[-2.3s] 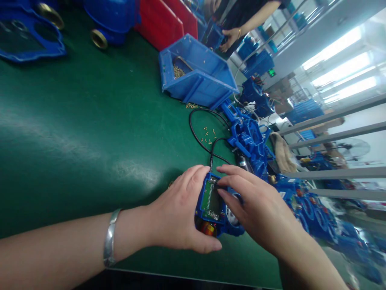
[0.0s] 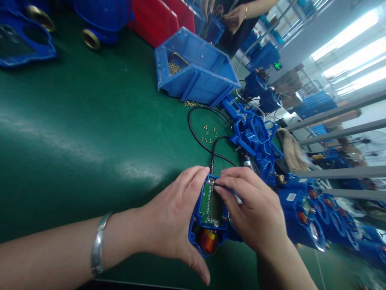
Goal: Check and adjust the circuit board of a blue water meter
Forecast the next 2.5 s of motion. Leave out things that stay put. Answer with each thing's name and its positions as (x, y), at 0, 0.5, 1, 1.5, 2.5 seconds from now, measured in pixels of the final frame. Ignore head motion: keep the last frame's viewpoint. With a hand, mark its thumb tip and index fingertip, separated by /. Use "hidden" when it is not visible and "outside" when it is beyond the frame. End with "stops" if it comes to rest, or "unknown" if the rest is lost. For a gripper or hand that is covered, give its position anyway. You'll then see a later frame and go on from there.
left hand: (210, 280)/(213, 168) (206, 268)/(210, 170) (208, 265)/(210, 169) (208, 267)/(210, 169) (229, 238)/(226, 173)
right hand: (221, 184)/(216, 185) (223, 183)/(216, 188) (222, 182)/(219, 189) (223, 182)/(220, 190) (235, 216)/(229, 204)

